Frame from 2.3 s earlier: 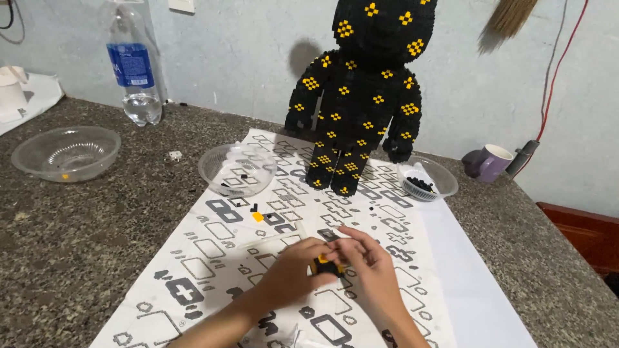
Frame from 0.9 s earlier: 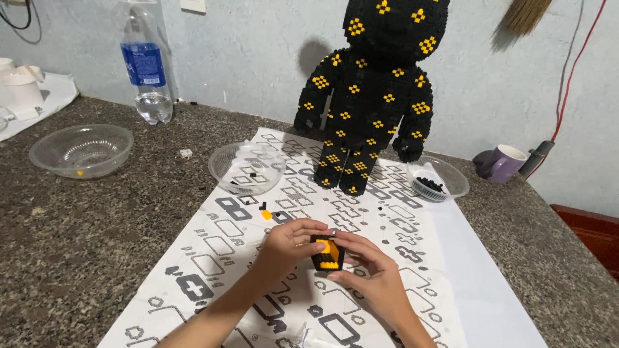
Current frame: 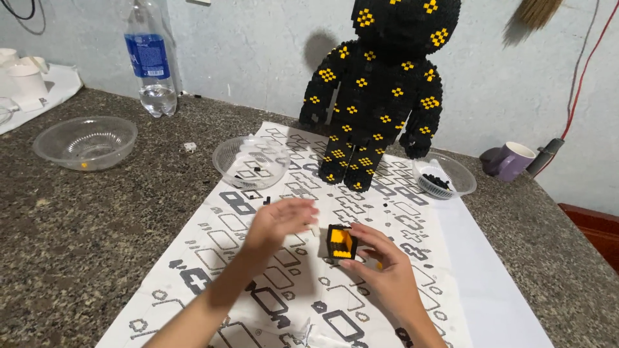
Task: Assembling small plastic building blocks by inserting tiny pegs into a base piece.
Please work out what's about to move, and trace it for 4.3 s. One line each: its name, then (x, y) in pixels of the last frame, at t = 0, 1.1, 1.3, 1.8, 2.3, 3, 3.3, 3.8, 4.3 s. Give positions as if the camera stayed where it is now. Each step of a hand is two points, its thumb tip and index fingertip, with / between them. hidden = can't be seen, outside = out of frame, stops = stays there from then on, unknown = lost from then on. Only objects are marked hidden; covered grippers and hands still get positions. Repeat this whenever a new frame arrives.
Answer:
small black and yellow block assembly: (340, 244) (332, 263) (333, 268) stops
small yellow block piece: hidden (337, 241) (341, 245) (347, 251) (347, 254) (346, 252) (345, 248) (343, 246) hidden
left hand: (306, 213)/(311, 204) (330, 243)/(336, 237) (335, 247)/(341, 240) (340, 255)/(343, 248) (338, 258)/(341, 249) (339, 256)/(341, 250) (340, 253)/(340, 245) (340, 253)/(337, 249) (326, 233)/(332, 232)
right hand: (344, 265)/(348, 233) (344, 257)/(347, 237) (348, 256)/(346, 244) (353, 254)/(346, 246) (357, 258)/(351, 250) (356, 256)/(349, 249) (350, 256)/(345, 247) (348, 254)/(345, 249) (369, 240)/(365, 239)

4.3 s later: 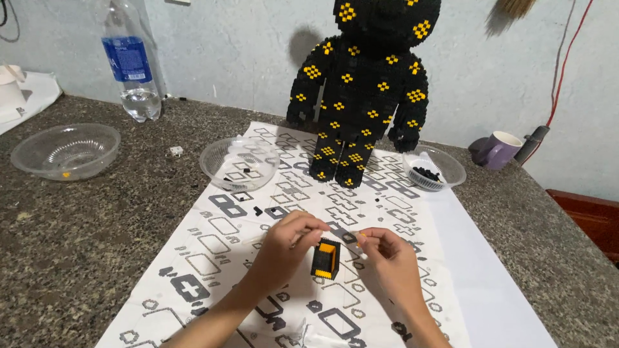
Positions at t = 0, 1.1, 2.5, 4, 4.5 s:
small black and yellow block assembly: (326, 259) (325, 262) (332, 248) (329, 255) (329, 254)
small yellow block piece: hidden (331, 249) (337, 265) hidden hidden
left hand: (317, 233)/(322, 231) (327, 247)/(329, 242) (337, 267)/(333, 261) (327, 265)/(331, 257) (325, 268)/(335, 259)
right hand: (360, 237)/(357, 236) (329, 285)/(337, 241) (338, 271)/(344, 230) (331, 282)/(338, 239) (333, 276)/(338, 237)

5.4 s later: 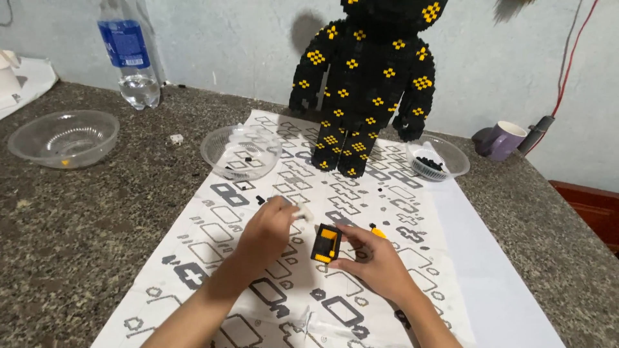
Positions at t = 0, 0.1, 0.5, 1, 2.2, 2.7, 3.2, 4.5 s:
small white plastic hammer tool: (304, 212) (306, 209) (331, 236) (332, 243) (330, 234) (329, 243) (327, 235) (327, 237)
left hand: (294, 223)/(297, 210) (297, 216)/(301, 212) (324, 244)/(325, 238) (323, 247)/(326, 242) (323, 245)/(325, 242) (323, 248)/(321, 243) (320, 252)/(321, 245) (323, 252)/(321, 248)

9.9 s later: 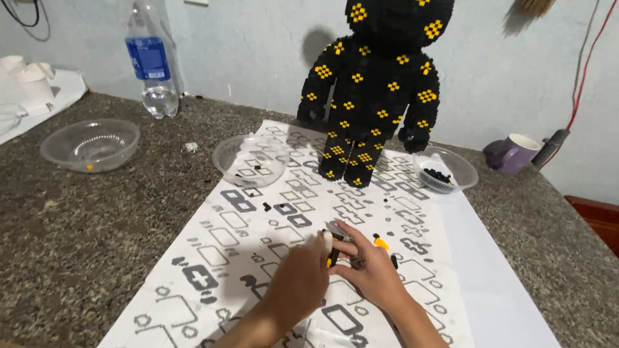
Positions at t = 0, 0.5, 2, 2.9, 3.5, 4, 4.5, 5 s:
small black and yellow block assembly: (333, 249) (330, 244) (336, 244) (351, 241) (352, 245) (335, 257) (336, 258) (335, 251)
small white plastic hammer tool: (327, 240) (329, 249) hidden (276, 239) (271, 243) (265, 242) stops
left hand: (323, 255)/(322, 256) (326, 257)/(322, 262) (330, 238)/(332, 230) (340, 242)/(341, 237) (340, 246)/(343, 240) (328, 244)/(340, 234) (334, 261)/(348, 250) (334, 264)/(330, 253)
right hand: (331, 271)/(338, 222) (334, 268)/(339, 220) (347, 253)/(347, 225) (357, 251)/(352, 225) (359, 254)/(350, 231) (344, 263)/(344, 243) (339, 281)/(341, 235) (335, 275)/(338, 234)

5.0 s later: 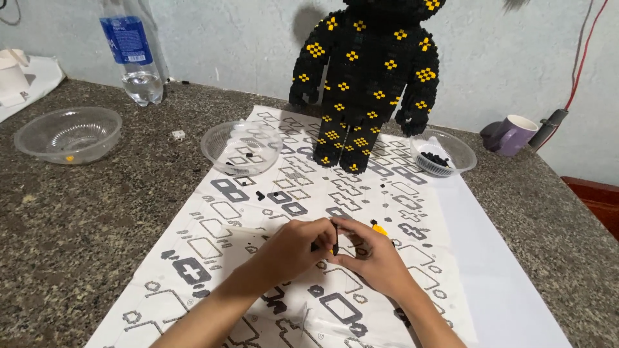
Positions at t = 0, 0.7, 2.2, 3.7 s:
small white plastic hammer tool: (261, 232) (266, 232) (334, 231) (337, 230)
left hand: (332, 252)/(328, 241) (330, 245)/(333, 239) (330, 228)/(325, 236) (331, 240)/(329, 247)
right hand: (333, 262)/(335, 221) (332, 260)/(332, 235) (338, 255)/(344, 220) (340, 254)/(342, 221)

